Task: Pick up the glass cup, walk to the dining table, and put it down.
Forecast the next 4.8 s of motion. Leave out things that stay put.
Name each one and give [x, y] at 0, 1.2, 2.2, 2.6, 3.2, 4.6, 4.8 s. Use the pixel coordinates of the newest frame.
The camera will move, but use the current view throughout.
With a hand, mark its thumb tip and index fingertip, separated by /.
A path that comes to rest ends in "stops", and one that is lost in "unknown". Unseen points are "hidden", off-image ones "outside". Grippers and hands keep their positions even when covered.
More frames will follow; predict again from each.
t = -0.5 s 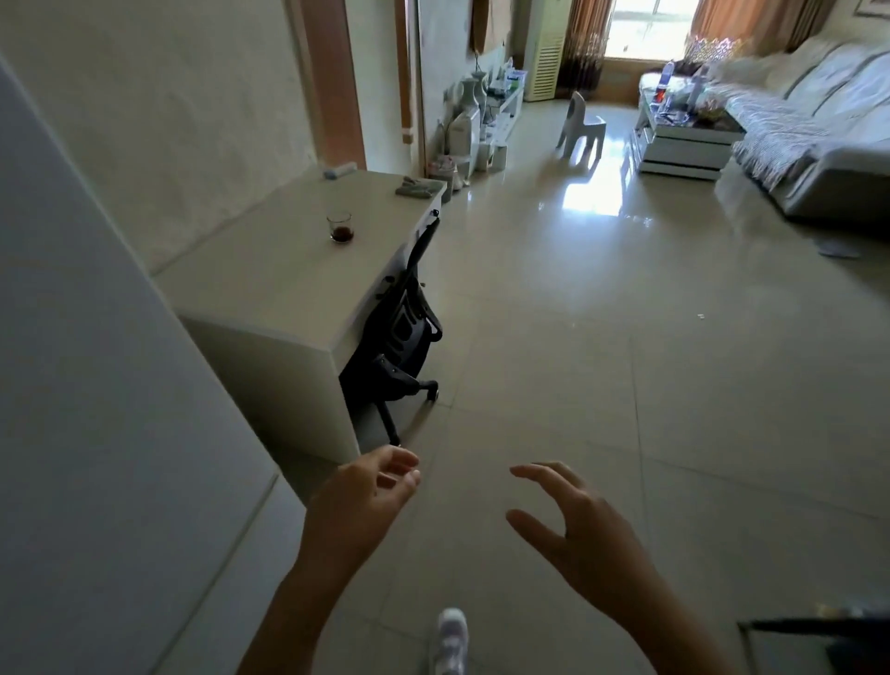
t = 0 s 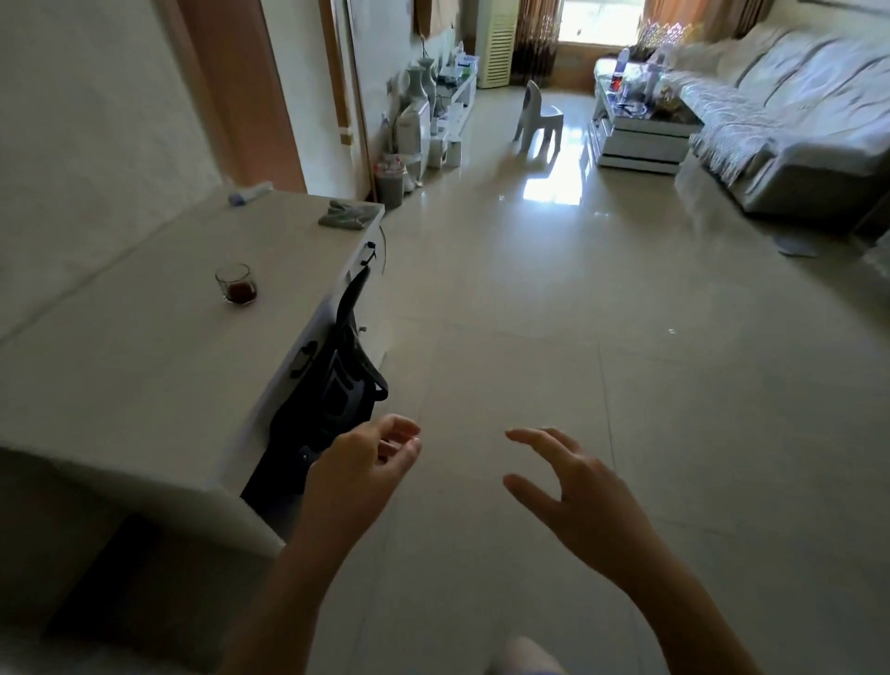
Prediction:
small glass cup with dark red drink: [236, 285] [236, 285] [237, 287] [233, 275] [280, 267] outside outside
left hand: [420, 441]/[420, 435] [260, 259]/[259, 266] [240, 292]/[239, 296] [220, 291]/[220, 299] [336, 288]/[327, 302] outside outside
right hand: [500, 480]/[502, 428] [300, 231]/[282, 221] [242, 285]/[214, 276] [237, 274]/[209, 264] [307, 260]/[257, 259] outside outside

